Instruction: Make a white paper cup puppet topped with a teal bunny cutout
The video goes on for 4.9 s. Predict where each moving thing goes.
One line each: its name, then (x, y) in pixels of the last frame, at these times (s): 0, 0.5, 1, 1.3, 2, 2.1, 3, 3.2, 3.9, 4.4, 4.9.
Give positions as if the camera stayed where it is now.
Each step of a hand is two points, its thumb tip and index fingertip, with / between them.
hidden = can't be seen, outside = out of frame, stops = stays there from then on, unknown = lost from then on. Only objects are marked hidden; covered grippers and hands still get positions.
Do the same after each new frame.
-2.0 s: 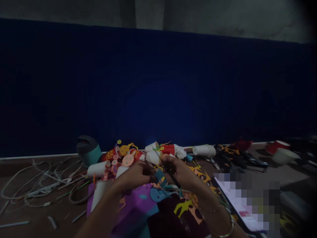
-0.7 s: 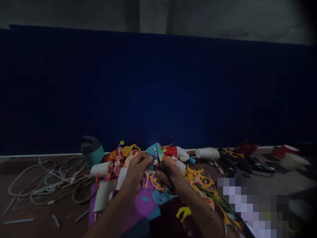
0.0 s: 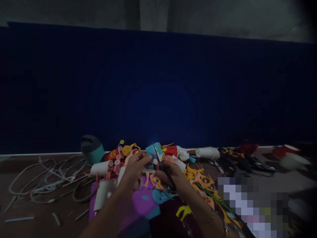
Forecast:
small teal paper piece: (154, 151) (154, 152) (154, 152) (154, 153) (154, 155) (154, 155) (155, 157) (155, 157) (156, 161) (155, 162) (153, 162)
left hand: (153, 155)/(146, 161) (152, 156)/(146, 161) (152, 156)/(146, 161) (152, 154)/(149, 158) (154, 158)/(147, 162) (154, 158)/(147, 162) (154, 160)/(148, 164) (154, 160)/(149, 163) (154, 164)/(148, 166) (154, 166)/(148, 168) (154, 166)/(147, 166)
right hand: (154, 172)/(158, 172) (154, 173)/(159, 173) (155, 174)/(160, 174) (153, 175)/(159, 174) (153, 177)/(159, 176) (153, 177)/(159, 175) (153, 177)/(158, 176) (153, 177)/(158, 176) (154, 179)/(157, 176) (154, 183)/(160, 179) (155, 182)/(155, 166)

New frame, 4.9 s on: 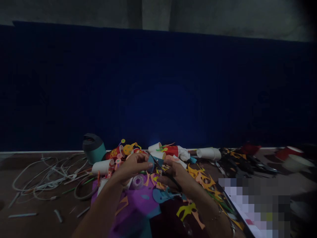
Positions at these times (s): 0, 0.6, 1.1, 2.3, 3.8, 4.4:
small teal paper piece: (154, 161) (148, 153) (146, 151) (150, 152) stops
left hand: (155, 166)/(148, 165) (152, 156)/(148, 150) (152, 152)/(152, 150) (155, 157)/(153, 156) (154, 158)/(152, 158) (154, 161)/(154, 158)
right hand: (156, 181)/(156, 165) (156, 175)/(156, 163) (154, 176)/(157, 158) (154, 179)/(154, 165) stops

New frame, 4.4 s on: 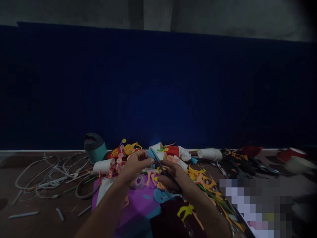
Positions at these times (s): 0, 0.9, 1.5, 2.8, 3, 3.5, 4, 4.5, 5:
black-handled scissors: (164, 170) (164, 170) (165, 170) (163, 170) (163, 170) (163, 172) (162, 174) (161, 176) (168, 168)
small teal paper piece: (152, 154) (153, 155) (154, 156) (153, 158) (153, 158) (152, 160) (151, 162) (149, 166) (155, 174)
left hand: (156, 161)/(156, 158) (155, 158)/(150, 161) (156, 159)/(153, 162) (155, 162)/(151, 163) (155, 162)/(150, 163) (153, 163)/(150, 163) (152, 164)/(147, 165) (150, 169)/(146, 168) (152, 178)/(152, 176)
right hand: (156, 180)/(155, 165) (155, 179)/(156, 163) (155, 178)/(155, 164) (155, 180)/(155, 166) (155, 180)/(155, 165) (155, 182)/(155, 168) (155, 182)/(153, 171) (154, 185)/(155, 182) (157, 174)/(159, 164)

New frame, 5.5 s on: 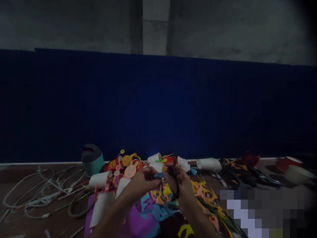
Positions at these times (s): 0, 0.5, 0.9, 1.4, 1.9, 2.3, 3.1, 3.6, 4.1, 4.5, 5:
black-handled scissors: (175, 176) (166, 175) (162, 179) (161, 179) (161, 179) (161, 180) (168, 194) (172, 207) (175, 237) outside hidden
small teal paper piece: (159, 175) (153, 166) (153, 165) (153, 165) (152, 166) (151, 166) (146, 209) hidden hidden hidden hidden
left hand: (161, 181)/(159, 178) (155, 169)/(154, 171) (154, 169)/(151, 170) (154, 168)/(151, 170) (154, 168)/(151, 170) (153, 169)/(150, 170) (139, 224)/(142, 225) (133, 236)/(144, 220) (141, 232)/(147, 227) (140, 235)/(149, 228) (130, 215)/(132, 195)
right hand: (163, 175)/(167, 166) (157, 182)/(160, 173) (154, 185)/(154, 184) (153, 186)/(155, 186) (153, 185)/(157, 188) (152, 188)/(158, 191) (165, 204)/(168, 194) (170, 222)/(171, 208) outside/(175, 234) outside (163, 219)/(157, 214)

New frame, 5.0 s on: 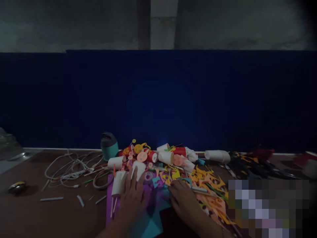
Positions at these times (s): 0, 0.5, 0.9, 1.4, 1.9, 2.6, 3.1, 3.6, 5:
teal bunny head cutout: (167, 192) (168, 194) (166, 192) (163, 193) (167, 186) (162, 190) (164, 191) (160, 191) (173, 177)
white paper cup with straws: (119, 183) (119, 183) (119, 183) (119, 183) (119, 183) (119, 183) (119, 183) (119, 183) (123, 174)
left hand: (144, 189)/(145, 173) (142, 189)/(143, 174) (146, 193)/(151, 178) (156, 202)/(160, 202) (147, 193)/(154, 189) (147, 204)/(156, 200) (146, 199)/(154, 200) (156, 197)/(154, 203) (129, 180)/(112, 162)
right hand: (173, 195)/(167, 191) (175, 192)/(169, 190) (170, 198)/(168, 190) (172, 193)/(168, 193) (175, 186)/(171, 186) (170, 193)/(169, 193) (172, 191)/(170, 191) (166, 203)/(164, 201) (178, 180)/(175, 173)

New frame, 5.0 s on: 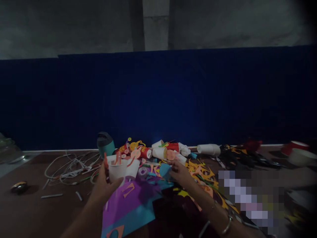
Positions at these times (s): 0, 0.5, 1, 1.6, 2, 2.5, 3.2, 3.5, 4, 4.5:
white paper cup with straws: (117, 169) (136, 176) (155, 183) (154, 181) (153, 179) (154, 182) (156, 177) stops
right hand: (168, 172)/(166, 166) (179, 167)/(174, 166) unknown

